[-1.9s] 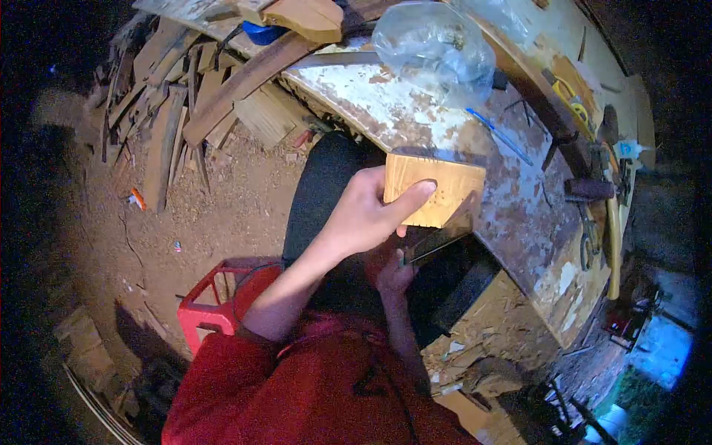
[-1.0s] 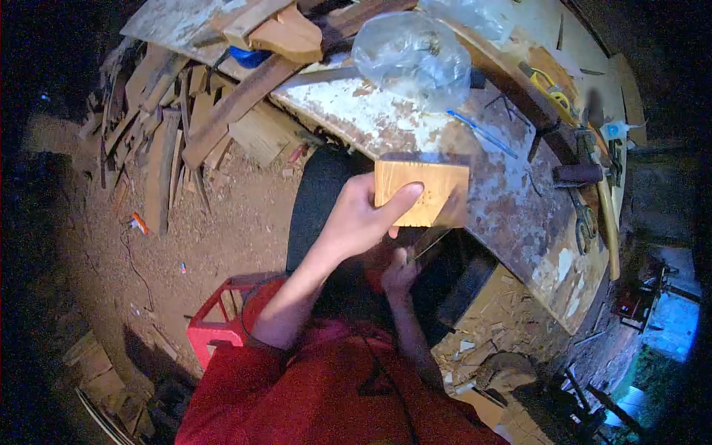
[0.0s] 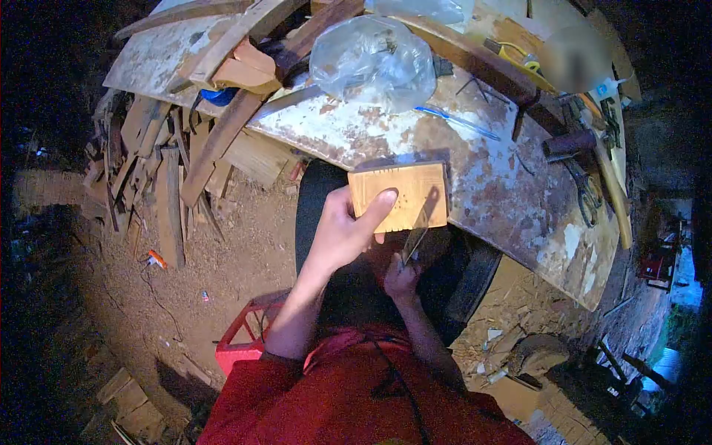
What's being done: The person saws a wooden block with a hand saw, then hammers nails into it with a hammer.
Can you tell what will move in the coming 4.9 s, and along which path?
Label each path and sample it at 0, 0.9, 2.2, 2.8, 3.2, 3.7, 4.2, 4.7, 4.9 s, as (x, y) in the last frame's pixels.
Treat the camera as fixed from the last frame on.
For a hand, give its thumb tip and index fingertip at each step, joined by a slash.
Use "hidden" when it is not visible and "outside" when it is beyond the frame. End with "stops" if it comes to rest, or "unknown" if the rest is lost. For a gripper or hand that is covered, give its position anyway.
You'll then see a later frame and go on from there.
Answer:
hand saw blade: (421, 225) (393, 226) (400, 211) (396, 234) (397, 183) (398, 232) (410, 196) (424, 193) (412, 224)
right hand: (393, 248)/(399, 236) (385, 249)/(390, 242) (404, 243)/(401, 247) (394, 249)/(396, 246) (394, 248)/(394, 249) (391, 249)/(392, 247) (393, 248)/(388, 250) (396, 243)/(392, 249) (389, 250)/(385, 246)

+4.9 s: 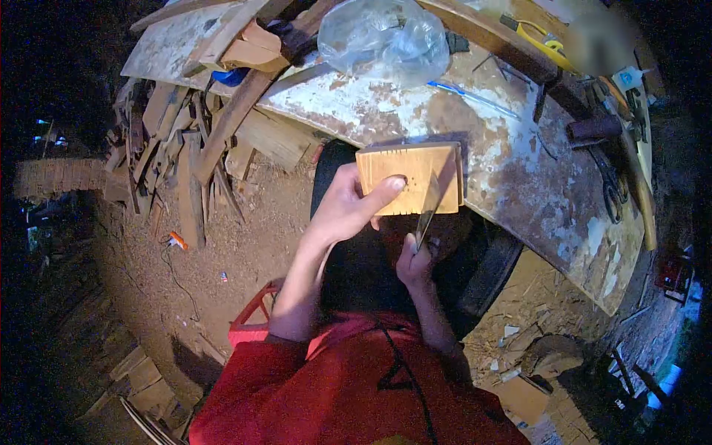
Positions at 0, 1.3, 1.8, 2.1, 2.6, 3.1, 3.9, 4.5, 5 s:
wooden block: (408, 179) (409, 190) (427, 192) (425, 181) (425, 186) (422, 183) (429, 185) stops
hand saw blade: (429, 208) (521, 211) (522, 192) (480, 201) (512, 182) (472, 211) (460, 211) (455, 220) (468, 186)
left hand: (401, 180)/(403, 179) (416, 215)/(400, 188) (433, 217)/(408, 184) (424, 201)/(411, 177) (426, 210)/(410, 184) (419, 203)/(408, 176) (423, 189)/(421, 191) stops
right hand: (404, 234)/(401, 230) (418, 225)/(411, 222) (428, 224)/(418, 225) (414, 230)/(412, 228) (419, 234)/(417, 219) (421, 226)/(419, 221) (429, 236)/(426, 245) (429, 238)/(429, 239) (433, 235)/(432, 246)

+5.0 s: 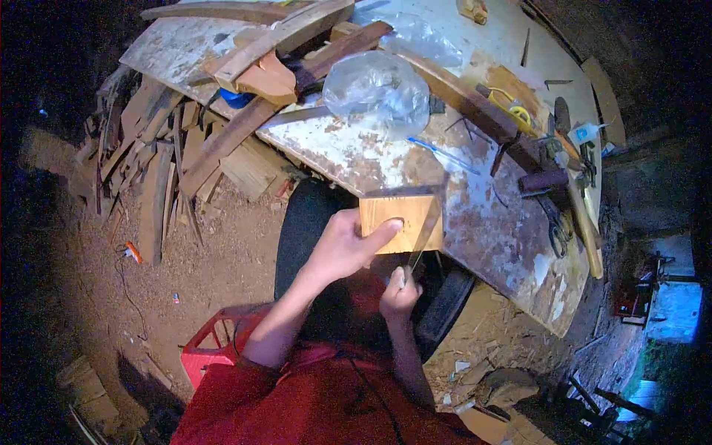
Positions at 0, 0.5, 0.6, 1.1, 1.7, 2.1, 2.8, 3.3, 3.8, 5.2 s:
wooden block: (402, 224) (402, 223) (401, 223) (399, 223) (400, 224) (402, 223) (400, 222) (389, 221) (381, 219) (382, 217)
hand saw blade: (428, 228) (426, 235) (429, 226) (429, 241) (423, 252) (432, 239) (422, 228) (418, 219) (421, 213) (419, 238)
left hand: (397, 226)/(395, 225) (396, 223)/(393, 226) (398, 226)/(394, 231) (395, 222)/(392, 223) (396, 228)/(393, 221) (397, 230)/(393, 220) (396, 224)/(393, 226) (388, 220)/(390, 212) (381, 218)/(382, 211) (381, 214)/(380, 217)
right hand: (395, 269)/(393, 279) (389, 268)/(384, 273) (394, 265)/(389, 271) (391, 266)/(386, 273) (389, 268)/(384, 277) (387, 267)/(382, 279) (394, 287)/(390, 279) (394, 295)/(385, 292) (396, 288)/(389, 284) (389, 278)/(385, 278)

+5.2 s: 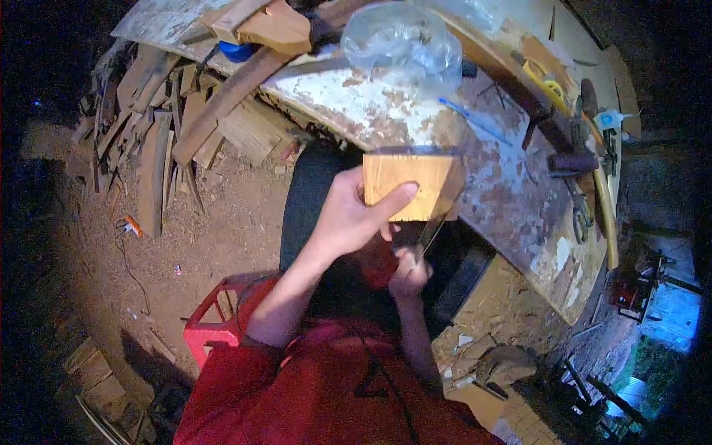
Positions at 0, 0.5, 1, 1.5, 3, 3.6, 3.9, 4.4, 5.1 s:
hand saw blade: (441, 209) (431, 194) (428, 191) (422, 226) (434, 219) (443, 202) (433, 203) (425, 199) (455, 172)
right hand: (406, 252)/(401, 251) (396, 250)/(393, 241) (390, 250)/(391, 240) (391, 252)/(387, 238) (397, 241)/(388, 254) (392, 242)/(387, 244) (392, 241)/(388, 245) (399, 244)/(391, 250) (429, 279)/(421, 264)

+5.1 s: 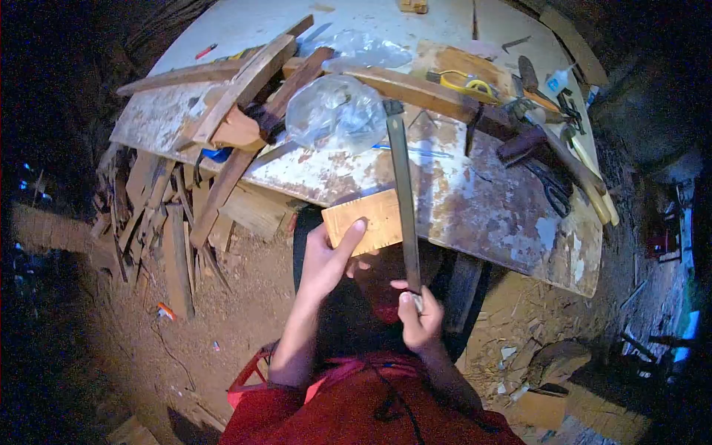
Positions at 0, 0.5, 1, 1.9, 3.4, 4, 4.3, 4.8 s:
wooden block: (365, 222) (394, 207) (398, 210) (452, 205) (490, 195) stops
hand saw blade: (405, 200) (488, 184) (498, 173) stops
wooden-handled claw hammer: (562, 148) (562, 148) (562, 148) (578, 192) (553, 195) stops
left hand: (361, 222)/(365, 228) (390, 207)/(354, 174) (408, 223)/(372, 168) (446, 225)/(483, 190) (386, 122)/(378, 108) (367, 128)/(368, 116) (370, 133)/(370, 120) (376, 133)/(374, 120)
right hand: (404, 295)/(396, 284) (532, 246)/(541, 226) (588, 197)/(606, 177) (551, 223)/(548, 212) (530, 235)/(535, 224) stops

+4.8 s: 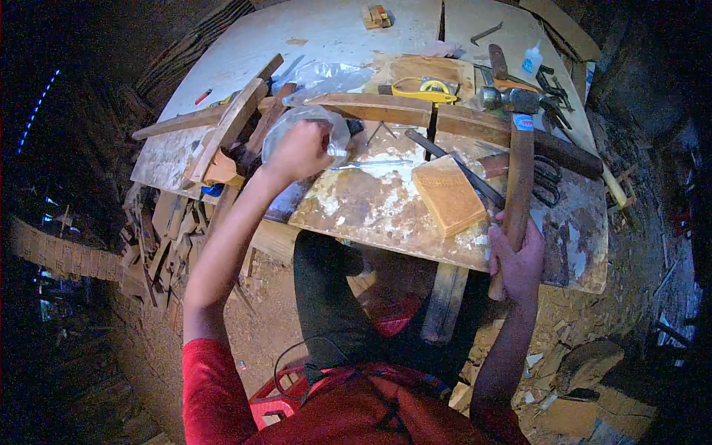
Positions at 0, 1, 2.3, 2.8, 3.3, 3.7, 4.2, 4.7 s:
left hand: (329, 155)/(327, 143) (314, 153)/(321, 136) (297, 137)/(311, 119) (320, 129)/(314, 114) (313, 122)/(313, 104) (313, 138)/(322, 116) stops

